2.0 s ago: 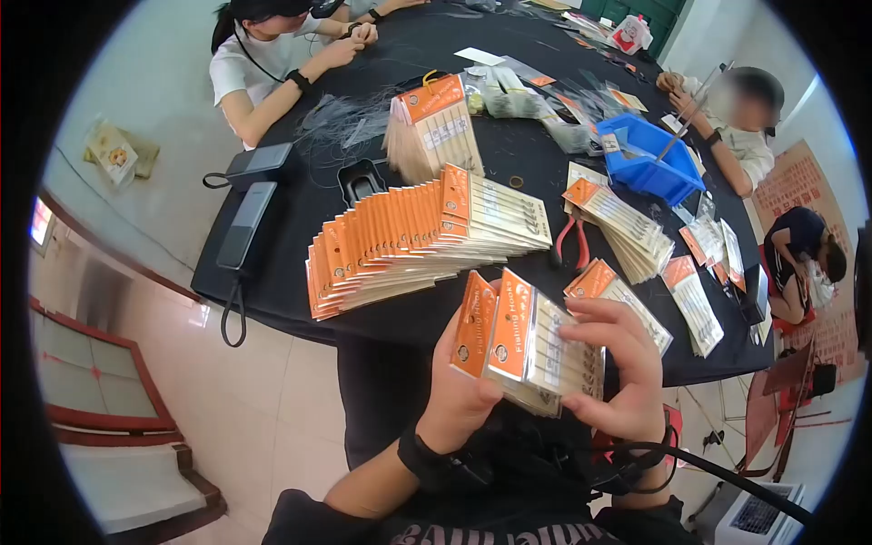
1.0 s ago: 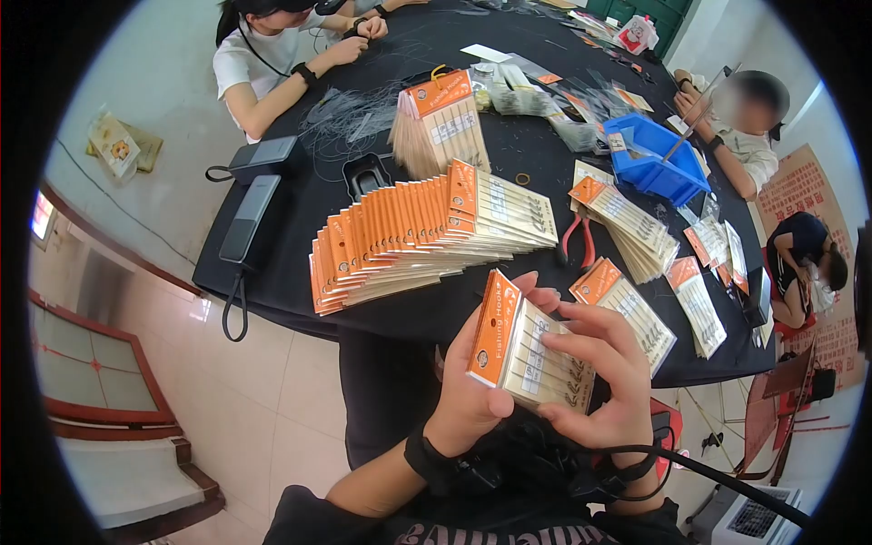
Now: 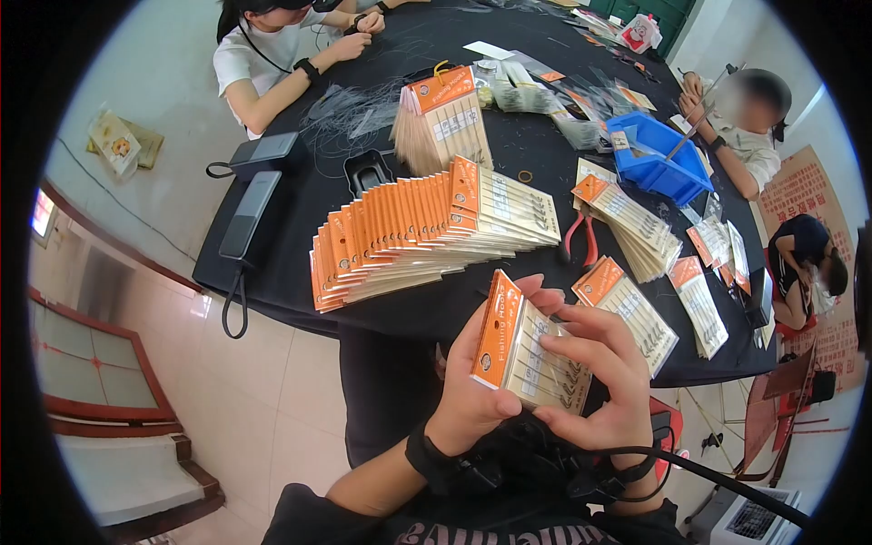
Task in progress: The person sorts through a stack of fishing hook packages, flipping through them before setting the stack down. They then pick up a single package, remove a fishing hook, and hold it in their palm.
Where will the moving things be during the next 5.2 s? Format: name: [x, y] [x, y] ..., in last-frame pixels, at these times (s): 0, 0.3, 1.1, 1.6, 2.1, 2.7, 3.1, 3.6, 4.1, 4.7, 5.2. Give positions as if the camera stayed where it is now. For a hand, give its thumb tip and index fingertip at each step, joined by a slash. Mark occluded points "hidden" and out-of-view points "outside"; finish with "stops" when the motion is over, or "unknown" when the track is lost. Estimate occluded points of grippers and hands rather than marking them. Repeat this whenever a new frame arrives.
stack of orange-topped fishing hook packages: [530, 349] [529, 349] [563, 401] [559, 402] [564, 405] stops
left hand: [514, 415]/[528, 277] [519, 413]/[529, 279] [557, 455]/[588, 331] [559, 446]/[590, 332] [564, 450]/[594, 337] [569, 445]/[596, 337] [573, 442]/[598, 338] [579, 448]/[602, 352] stops
right hand: [541, 408]/[551, 341] [538, 409]/[550, 343] [568, 409]/[564, 356] [569, 398]/[565, 355] [569, 397]/[567, 361] [594, 378]/[572, 359] [596, 371]/[576, 358] [601, 368]/[588, 364] [604, 365]/[591, 364] [600, 365]/[591, 364] [607, 362]/[589, 358]

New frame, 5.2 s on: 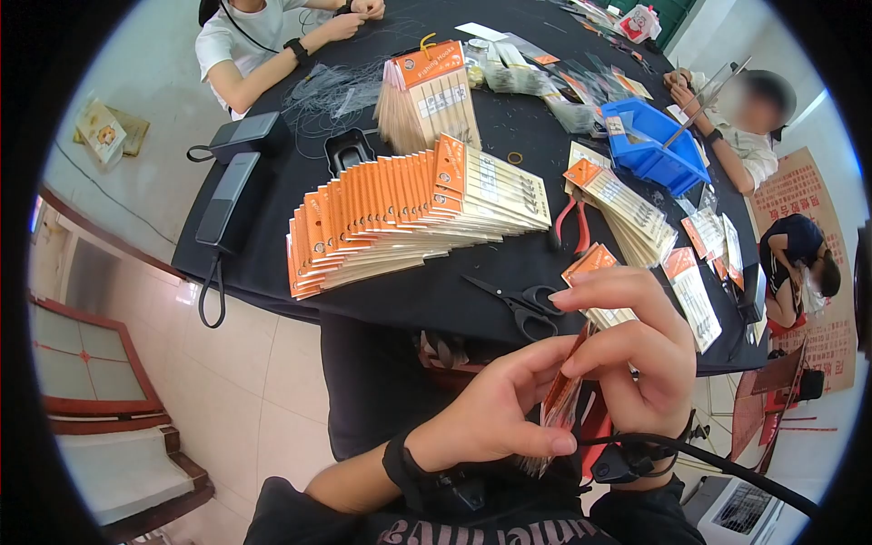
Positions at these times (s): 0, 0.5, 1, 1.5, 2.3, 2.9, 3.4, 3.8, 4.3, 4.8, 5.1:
stack of orange-topped fishing hook packages: [560, 403] [562, 400] [563, 402] [561, 402] [492, 375] [493, 355] [511, 344] [511, 345] [506, 345] [507, 352] [498, 345]
orange-topped fishing hook package: [601, 283] [601, 283] [601, 283] [601, 283] [618, 303] [652, 292] [524, 338] [515, 342] [508, 344] [508, 350] [497, 344]
left hand: [574, 449]/[590, 343] [574, 444]/[592, 342] [567, 445]/[587, 343] [568, 443]/[588, 341] [394, 348]/[532, 305] [427, 404]/[503, 279] [477, 406]/[485, 269] [479, 399]/[498, 269] [428, 427]/[492, 268] [423, 434]/[485, 269] [415, 413]/[472, 265]
right hand: [601, 358]/[583, 354] [604, 355]/[588, 354] [602, 361]/[588, 361] [603, 360]/[587, 363] [652, 321]/[666, 285] [646, 346]/[674, 294] [536, 416]/[546, 347] [526, 424]/[535, 353] [523, 424]/[530, 357] [536, 430]/[545, 356] [623, 339]/[653, 292]

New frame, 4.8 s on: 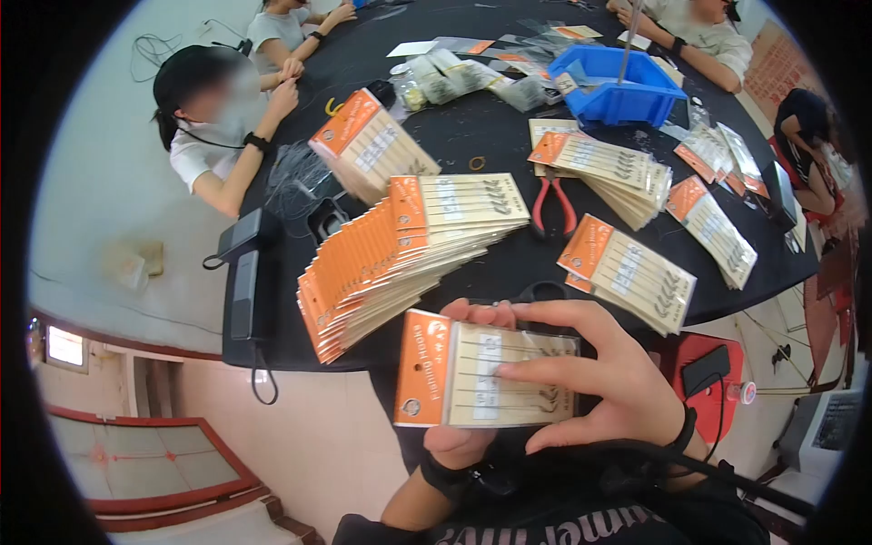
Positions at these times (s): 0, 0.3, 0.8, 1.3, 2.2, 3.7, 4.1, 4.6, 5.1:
stack of orange-topped fishing hook packages: [484, 372] [479, 366] [481, 366] [505, 360] [506, 364] [534, 395] stops
orange-topped fishing hook package: [628, 271] [621, 268] [641, 261] [508, 354] [508, 361] hidden hidden hidden hidden
left hand: [412, 462]/[455, 296] [402, 446]/[446, 294] [408, 438]/[455, 293] [438, 439]/[478, 290] [478, 438]/[487, 291] [547, 438]/[561, 320] [544, 439]/[558, 325] [543, 434]/[552, 322] unknown
right hand: [539, 437]/[518, 368] [638, 309]/[654, 248] [649, 325]/[665, 253] [542, 417]/[532, 343] [553, 413]/[540, 344] [541, 389]/[519, 381] [542, 385]/[524, 381] [549, 382]/[529, 381] [553, 384]/[521, 381]

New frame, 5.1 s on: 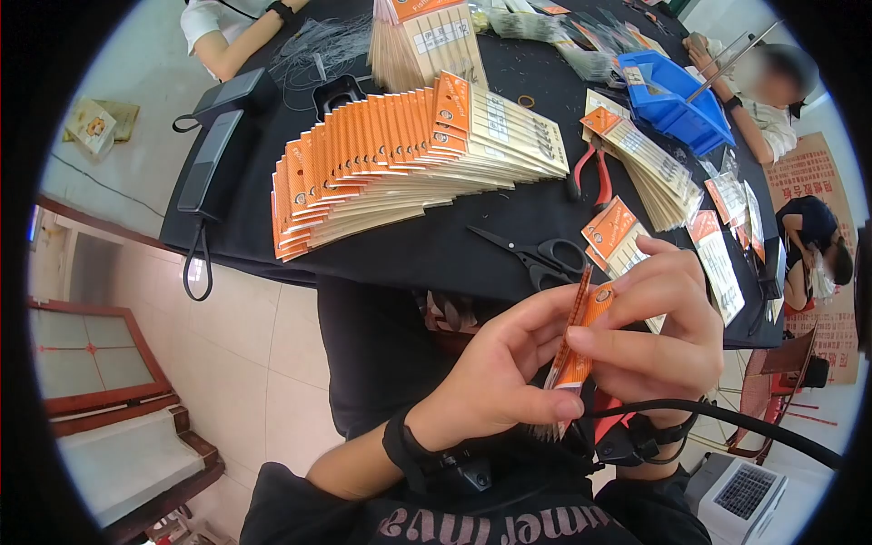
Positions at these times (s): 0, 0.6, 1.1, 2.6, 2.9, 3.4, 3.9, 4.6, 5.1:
right hand: [587, 354]/[575, 340] [582, 349]/[582, 334] [594, 352]/[587, 339] [600, 342]/[592, 343] [596, 351]/[583, 334] [597, 354]/[588, 342] [598, 353]/[591, 342] [596, 362]/[595, 348] [598, 361]/[594, 346]

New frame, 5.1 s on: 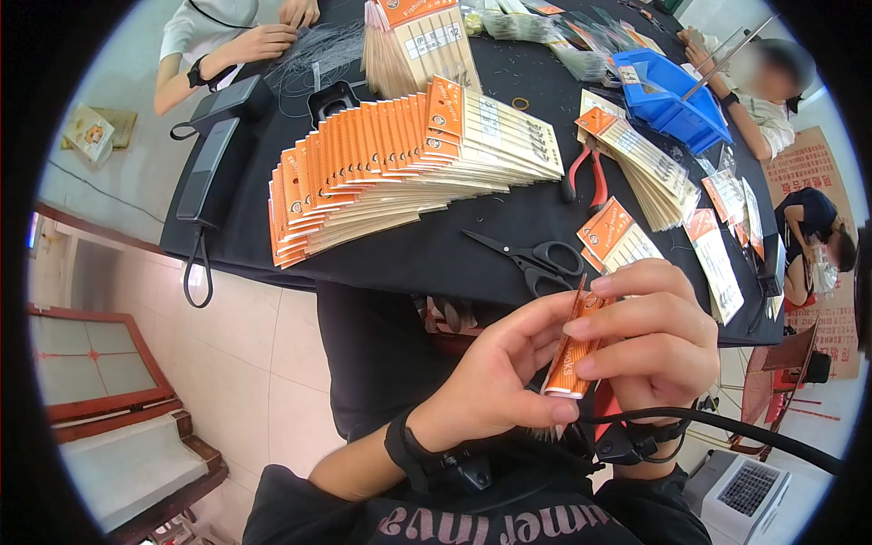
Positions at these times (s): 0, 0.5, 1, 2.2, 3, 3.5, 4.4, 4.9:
stack of orange-topped fishing hook packages: [571, 357] [565, 358] [565, 358] [525, 337] [528, 329] stops
orange-topped fishing hook package: [620, 241] [620, 241] [620, 241] [641, 257] [565, 303] [542, 317] stops
left hand: [578, 417]/[584, 298] [575, 413]/[579, 292] [571, 414]/[579, 293] [493, 393]/[538, 261] [490, 408]/[495, 254] [492, 408]/[498, 233] [501, 412]/[496, 228] [496, 408]/[495, 239]
right hand: [591, 364]/[586, 350] [593, 367]/[578, 350] [595, 370]/[580, 352] [635, 312]/[654, 257] [552, 390]/[570, 315] [537, 403]/[547, 331] [535, 404]/[545, 332] [533, 417]/[540, 339]

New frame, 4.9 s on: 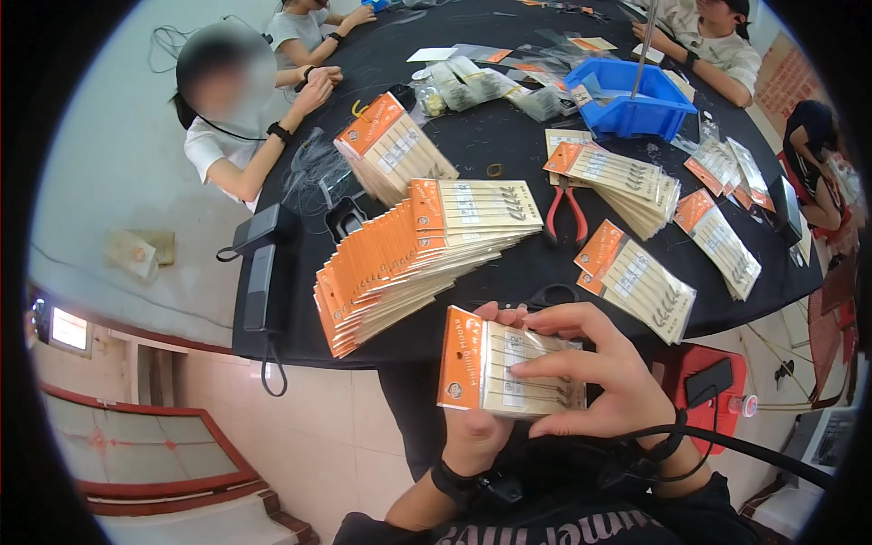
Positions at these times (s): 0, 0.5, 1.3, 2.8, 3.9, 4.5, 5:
orange-topped fishing hook package: [636, 279] [629, 275] [518, 361] [512, 362] [496, 369] hidden hidden
orange-topped fishing hook package: hidden hidden [633, 288] [633, 288] [630, 290] [546, 355] [521, 363]
left hand: [474, 429]/[485, 304] [453, 436]/[485, 304] [482, 427]/[488, 303] [477, 424]/[486, 303] [457, 420]/[479, 306] [486, 428]/[493, 316] [491, 423]/[495, 301]
right hand: [536, 436]/[522, 375] [637, 317]/[653, 261] [553, 410]/[530, 357] unknown

